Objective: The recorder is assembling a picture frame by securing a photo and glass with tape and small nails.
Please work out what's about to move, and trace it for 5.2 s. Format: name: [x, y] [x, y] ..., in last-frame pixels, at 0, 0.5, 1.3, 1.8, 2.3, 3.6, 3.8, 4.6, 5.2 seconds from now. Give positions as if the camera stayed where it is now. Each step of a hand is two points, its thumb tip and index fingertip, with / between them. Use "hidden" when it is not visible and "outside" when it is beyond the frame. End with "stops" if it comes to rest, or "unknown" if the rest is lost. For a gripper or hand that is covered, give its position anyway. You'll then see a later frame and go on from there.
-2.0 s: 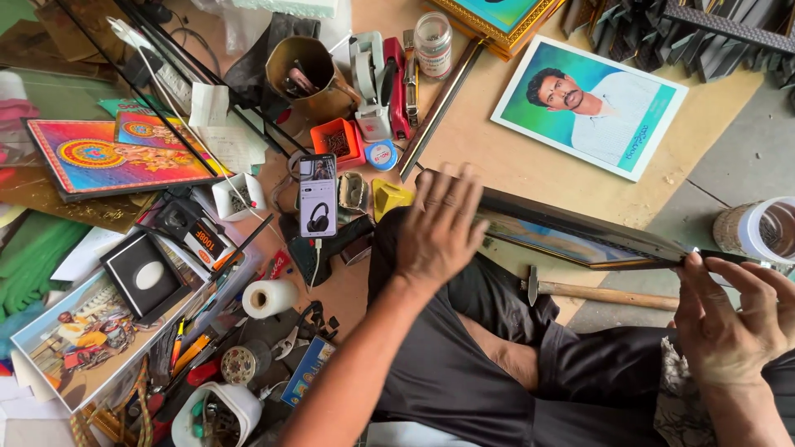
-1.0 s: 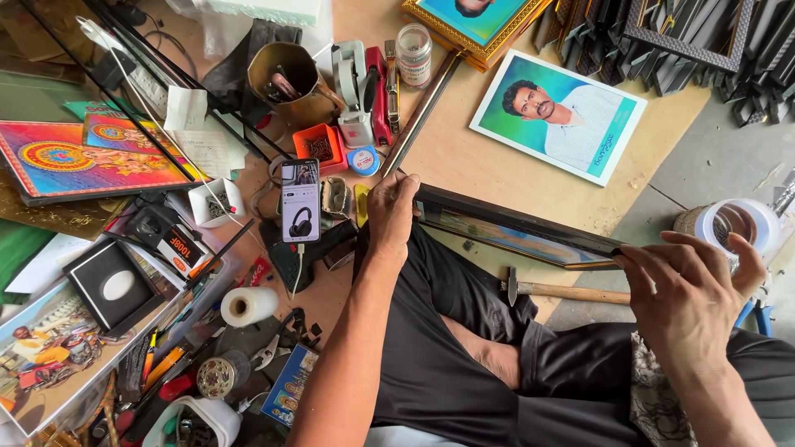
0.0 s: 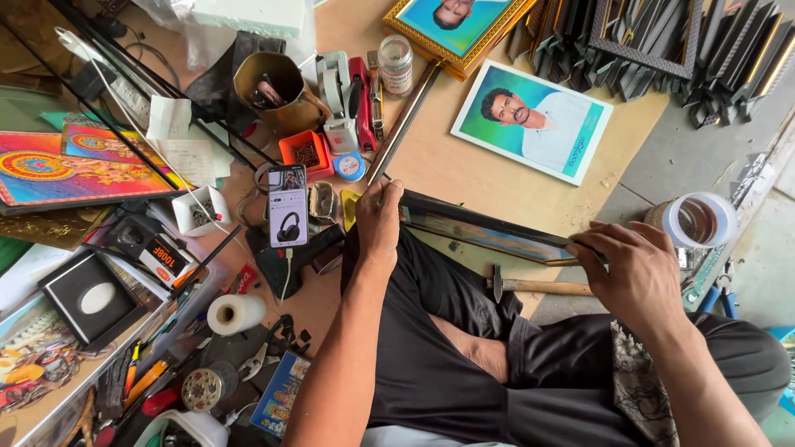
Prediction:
black picture frame with photo: [487, 230] [482, 231] [489, 234] [485, 228] [490, 233] [505, 232] [509, 238] [516, 235] [524, 240]
black tape roll: hidden hidden [660, 256] [660, 256] [660, 256] [660, 256] [660, 256] [684, 257] [694, 267]
left hand: [396, 182]/[399, 200] [394, 184]/[394, 207] [398, 183]/[407, 192] [391, 183]/[408, 165] [390, 184]/[405, 162] [392, 183]/[406, 172] [392, 182]/[404, 192] [387, 185]/[405, 195] [321, 195]/[302, 172]
right hand: [573, 250]/[577, 238] [542, 245]/[547, 235] [490, 228]/[486, 216] [465, 220]/[461, 211] [443, 214]/[443, 206] [415, 204]/[411, 189] [429, 211]/[409, 178] [619, 263]/[634, 242] [635, 269]/[650, 246]

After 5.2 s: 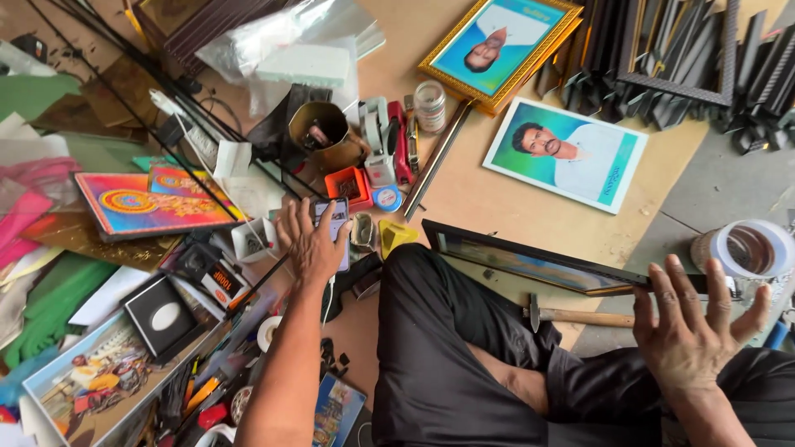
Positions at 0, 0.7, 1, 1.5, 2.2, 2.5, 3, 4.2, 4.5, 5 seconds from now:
black picture frame with photo: [534, 262] [542, 262] [524, 248] [577, 250] [493, 247] [509, 248] [504, 245] [502, 243] [536, 246] [561, 244]
black tape roll: [702, 286] [699, 277] [682, 266] [602, 239] [481, 199] [516, 213] hidden hidden hidden [723, 267]
left hand: [346, 224]/[329, 204] [498, 256]/[500, 234] [555, 249]/[563, 233] [560, 229]/[539, 206] [455, 218]/[455, 205] [451, 222]/[452, 210] [451, 226]/[453, 215] [451, 212]/[452, 196] [500, 237]/[511, 203] [511, 235]/[514, 206]
right hand: [646, 290]/[659, 266] [642, 280]/[655, 260] [642, 281]/[662, 249] unknown

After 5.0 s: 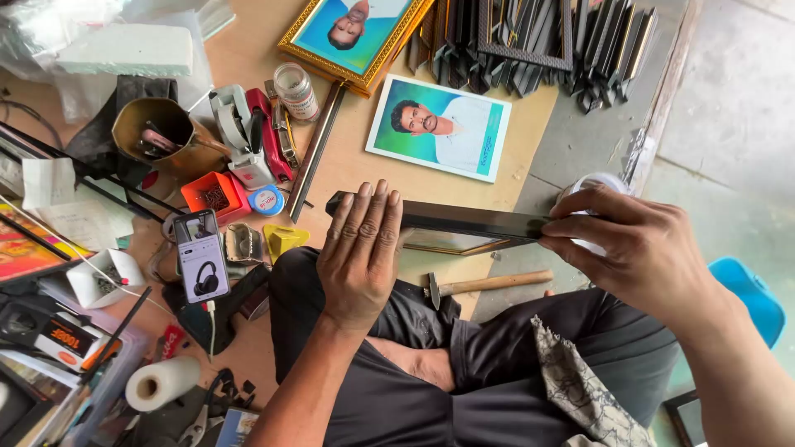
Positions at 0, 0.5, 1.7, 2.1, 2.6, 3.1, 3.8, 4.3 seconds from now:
black picture frame with photo: [447, 227] [444, 222] [426, 219] [441, 215] [428, 219] [414, 226] [409, 229] [405, 229]
black tape roll: [584, 230] [577, 224] [558, 222] [568, 208] [554, 213] [541, 218] [522, 225] [522, 225]
left hand: [399, 224]/[397, 195] [425, 228]/[421, 193] [517, 252]/[515, 202] [376, 201]/[360, 168] [345, 179]/[352, 189] [340, 184]/[334, 211] [333, 182]/[338, 209] [332, 185]/[344, 195]
right hand: [554, 249]/[551, 236] [545, 243]/[547, 226] [532, 233]/[544, 221] [534, 210]/[538, 208] [514, 213]/[516, 203] [505, 227]/[511, 216] [449, 225]/[453, 210] [427, 220]/[428, 204]

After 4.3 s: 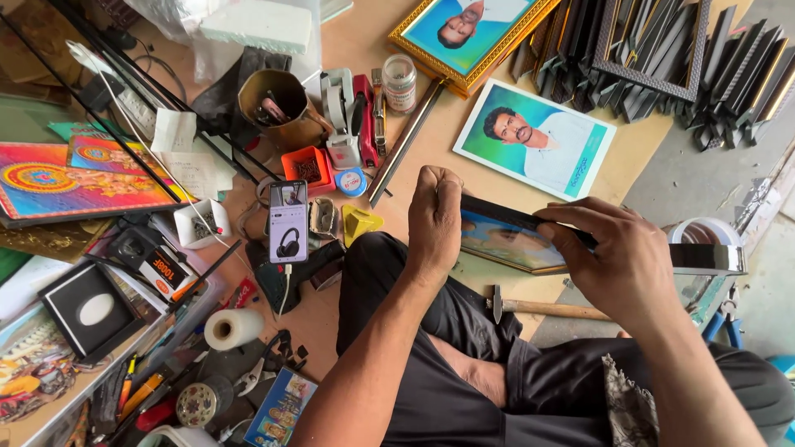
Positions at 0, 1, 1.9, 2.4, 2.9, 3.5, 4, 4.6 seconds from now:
black picture frame with photo: [515, 236] [511, 239] [529, 242] [499, 223] [531, 247] [542, 238] [544, 243] [531, 229]
black tape roll: [706, 258] [706, 258] [706, 258] outside outside [755, 271] [729, 262] [714, 254]
patterned grey cloth rag: [630, 407] [630, 407] [630, 407] [630, 407] [630, 407] outside hidden hidden
left hand: [448, 179]/[456, 191] [440, 183]/[453, 149] [439, 179]/[455, 192] [429, 173]/[431, 185] [742, 246]/[745, 234] [692, 249]/[696, 231] [720, 263]/[722, 255] [742, 168]/[751, 127]
right hand: [546, 231]/[547, 215] [481, 214]/[478, 203] [497, 212]/[495, 184] [622, 254]/[655, 227] [636, 283]/[668, 254] outside outside/[639, 435] [665, 303]/[690, 265]

